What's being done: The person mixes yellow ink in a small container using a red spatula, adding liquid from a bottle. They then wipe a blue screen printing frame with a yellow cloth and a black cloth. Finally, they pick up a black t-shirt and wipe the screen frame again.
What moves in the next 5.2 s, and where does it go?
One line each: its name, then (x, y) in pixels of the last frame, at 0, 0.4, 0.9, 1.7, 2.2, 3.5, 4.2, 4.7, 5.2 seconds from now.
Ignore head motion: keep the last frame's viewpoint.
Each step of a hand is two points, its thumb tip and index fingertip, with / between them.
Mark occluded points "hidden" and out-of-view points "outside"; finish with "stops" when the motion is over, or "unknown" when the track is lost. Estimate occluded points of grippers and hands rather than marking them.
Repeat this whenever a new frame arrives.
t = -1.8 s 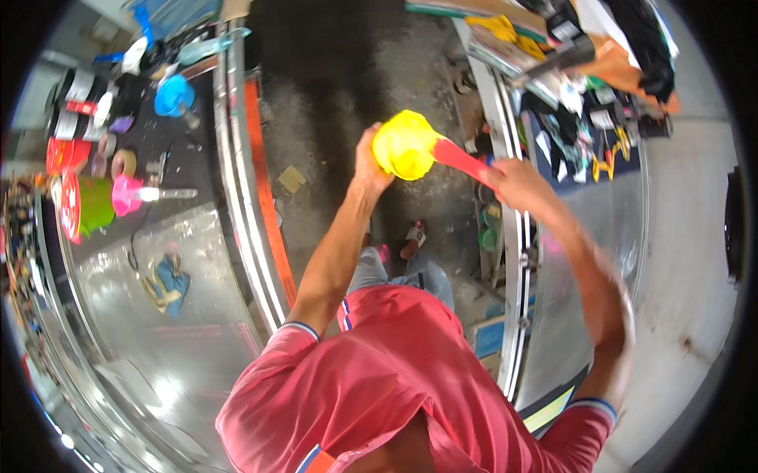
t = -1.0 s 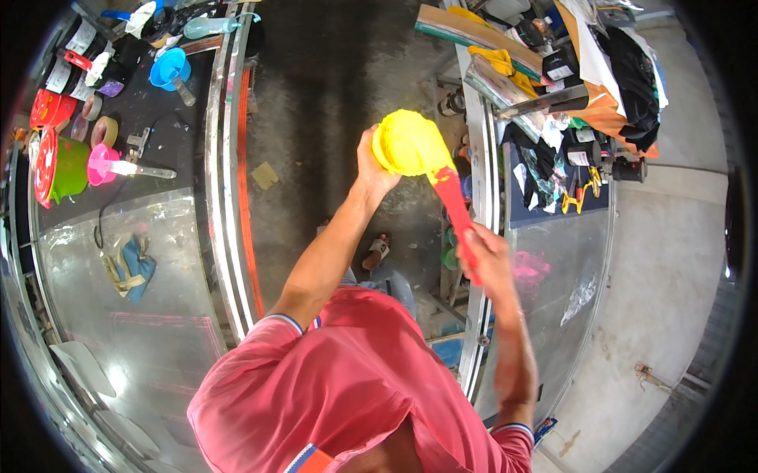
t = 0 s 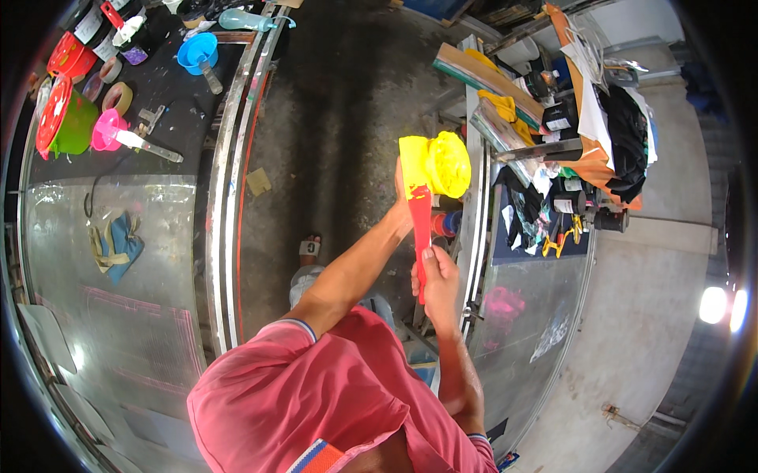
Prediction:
yellow ink cup: (444, 164) (429, 160) (367, 158) (169, 106) stops
red spatula: (419, 213) (471, 210) (401, 204) (185, 125) (192, 119) stops
yellow cloth: (503, 109) (503, 109) (503, 109) (503, 109) (503, 109) (520, 119) outside outside outside
left hand: (405, 147)/(431, 143) (403, 141)/(430, 138) (339, 140)/(366, 136) (168, 239)/(175, 187) (211, 41)/(271, 30) (428, 56)/(425, 64) outside/(473, 12) outside outside
right hand: (426, 250)/(414, 251) (483, 262)/(483, 249) (429, 215)/(423, 223) (204, 122)/(201, 135) (390, 89)/(383, 95) (532, 145)/(535, 142) (541, 20)/(544, 17) outside outside

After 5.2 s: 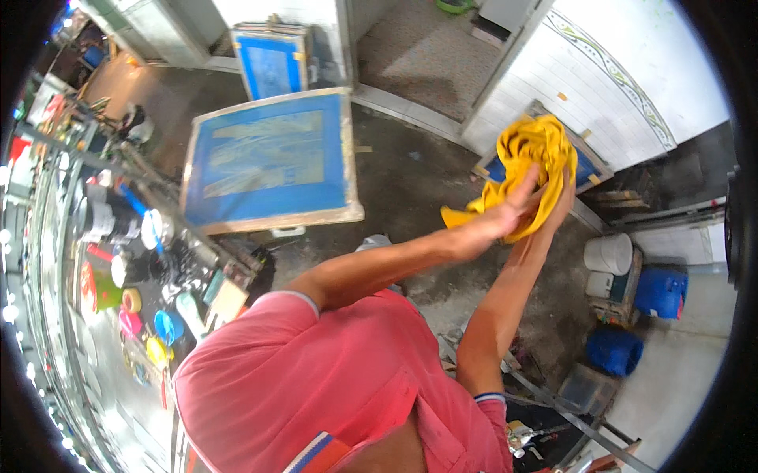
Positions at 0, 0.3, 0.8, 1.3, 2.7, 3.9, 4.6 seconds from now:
yellow cloth: (528, 171) (504, 106) (370, 40) (354, 50) (316, 103) (210, 152) (223, 222)
large blue screen printing frame: (270, 160) (270, 160) (270, 160) (270, 160) (270, 160) (279, 183) (268, 178)
left hand: (501, 200)/(535, 170) (368, 85)/(426, 63) (344, 54)/(365, 40) (365, 34)/(317, 49) (317, 131)/(303, 136) (359, 260)/(364, 271) (354, 240)/(359, 256)
right hand: (562, 163)/(556, 152) (520, 89)/(514, 77) (380, 32)/(385, 15) (334, 41)/(325, 49) (301, 87)/(286, 95) (204, 170)/(201, 165) (235, 227)/(225, 228)

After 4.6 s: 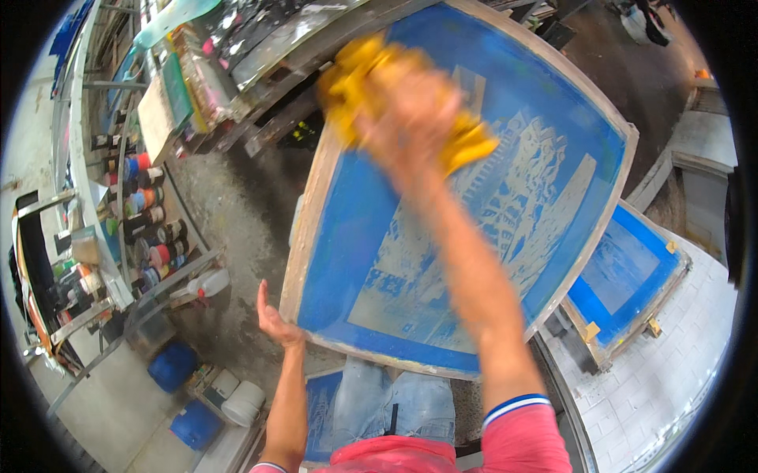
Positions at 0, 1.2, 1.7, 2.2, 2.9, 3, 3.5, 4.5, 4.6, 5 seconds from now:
yellow cloth: (385, 101) (525, 363) (497, 371) (524, 222) (477, 104) (354, 143) (620, 172) (409, 423) (405, 425) (331, 394)
large blue screen printing frame: (456, 201) (459, 275) (458, 264) (461, 261) (482, 222) (490, 212) (479, 221) (450, 235) (469, 261) (500, 293)
left hand: (265, 308)/(261, 285) (283, 289)/(275, 262) (282, 286)/(274, 261) (286, 292)/(274, 268) (287, 298)/(275, 279) (282, 297)/(271, 281) (275, 290)/(269, 276) (295, 280)/(277, 266) (300, 288)/(283, 271) (271, 370)/(299, 352)
right hand: (369, 118)/(377, 93) (540, 363)/(543, 357) (517, 389)/(520, 365) (472, 222)/(517, 206) (455, 137)/(477, 108) (360, 188)/(362, 154) (626, 169)/(639, 165) (438, 423)/(419, 408) (428, 423)/(410, 406) (345, 391)/(330, 376)

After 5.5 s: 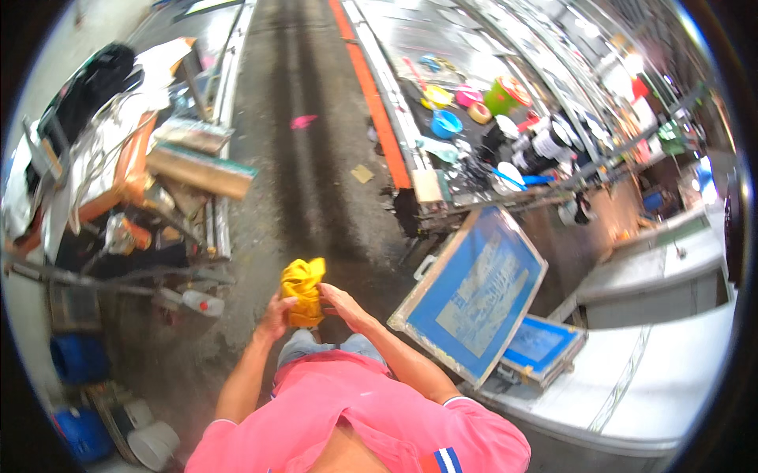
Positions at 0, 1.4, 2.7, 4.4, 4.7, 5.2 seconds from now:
yellow cloth: (303, 291) (316, 172) (254, 74) (201, 91) stops
black printed cloth: hidden hidden (201, 69) (212, 41) (224, 40) (239, 44)
left hand: (296, 300)/(301, 283) (297, 151)/(315, 151) (234, 73)/(239, 74) (212, 75)/(207, 87) (216, 74)/(218, 80) (271, 72)/(269, 77)
right hand: (326, 285)/(315, 287) (342, 164)/(332, 174) (277, 40)/(275, 45) (212, 53)/(205, 63) (212, 48)/(211, 54) (213, 54)/(210, 62)

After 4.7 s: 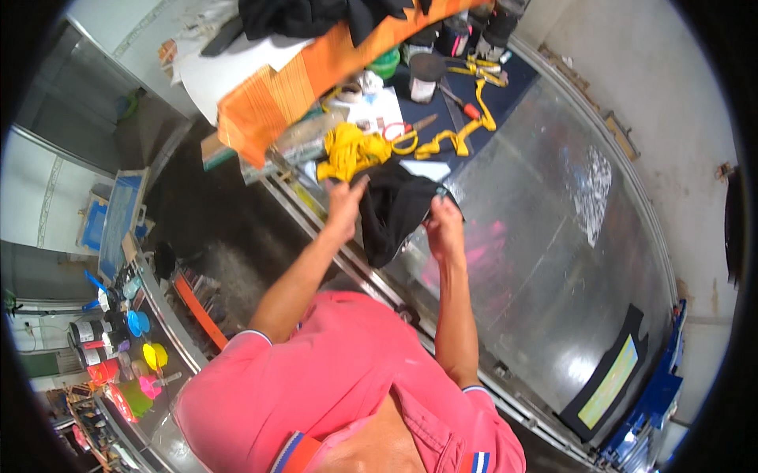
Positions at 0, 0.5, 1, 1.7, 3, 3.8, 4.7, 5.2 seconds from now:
black printed cloth: (397, 207) (391, 242) (398, 247) (185, 294) (131, 139) (113, 162) (110, 246) (110, 251)
left hand: (364, 180)/(362, 185) (290, 245)/(293, 240) (335, 256)/(329, 231) (188, 265)/(204, 257) (137, 141)/(146, 139) (143, 204)/(145, 206) (161, 189)/(171, 189) (159, 187)/(169, 188)
right hand: (433, 199)/(424, 195) (482, 231)/(475, 224) (444, 262)/(436, 222) (230, 288)/(210, 232) (149, 134)/(146, 146) (118, 158)/(121, 162) (126, 252)/(121, 260) (115, 272)/(112, 278)

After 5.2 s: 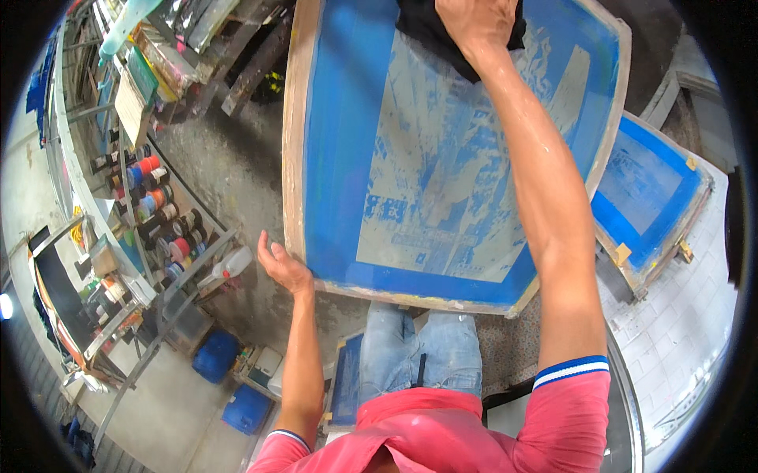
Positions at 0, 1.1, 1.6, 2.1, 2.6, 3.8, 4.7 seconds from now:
black printed cloth: (456, 33) (513, 158) (531, 184) (464, 60) (368, 194) (586, 49) (339, 233)
large blue screen printing frame: (448, 148) (436, 170) (443, 144) (443, 137) (454, 129) (444, 134) (456, 142)
left hand: (274, 241)/(264, 232) (278, 236)/(278, 230) (277, 236)/(279, 236) (272, 243)/(277, 241) (279, 245)/(282, 247) (275, 237)/(278, 238) (250, 232)/(273, 212)
right hand: outside (506, 163)/(520, 135) (519, 199)/(539, 171) (445, 46)/(448, 17) (384, 233)/(366, 207) (597, 40)/(606, 24) (329, 272)/(320, 260)

